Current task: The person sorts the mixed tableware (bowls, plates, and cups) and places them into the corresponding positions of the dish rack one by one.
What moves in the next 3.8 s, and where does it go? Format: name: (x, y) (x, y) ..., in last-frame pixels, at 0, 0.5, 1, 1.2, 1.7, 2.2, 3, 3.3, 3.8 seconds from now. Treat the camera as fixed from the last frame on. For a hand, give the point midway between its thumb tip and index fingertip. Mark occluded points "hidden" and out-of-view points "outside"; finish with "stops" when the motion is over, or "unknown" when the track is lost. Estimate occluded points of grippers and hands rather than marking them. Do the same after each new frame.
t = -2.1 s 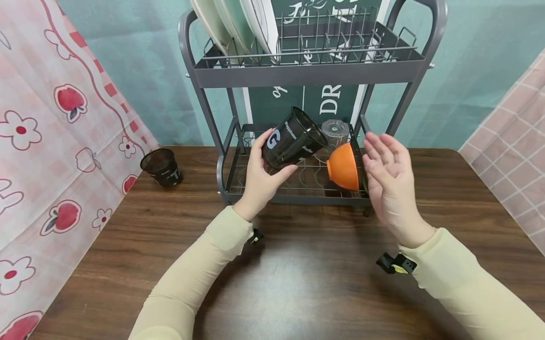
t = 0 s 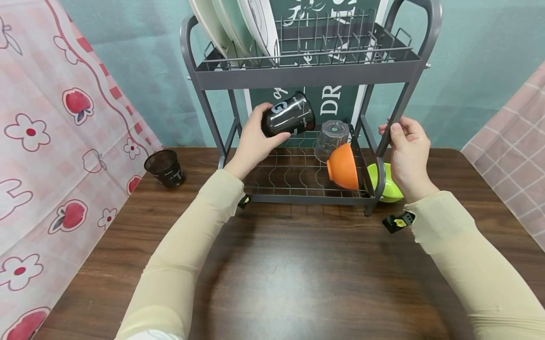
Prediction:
dark translucent cup: (289, 115) (292, 115) (296, 129) (296, 134) (296, 140) (298, 146) (300, 151) stops
left hand: (286, 118) (291, 112) (296, 121) (297, 122) (302, 128) (308, 132) (311, 136) (312, 133) (315, 132)

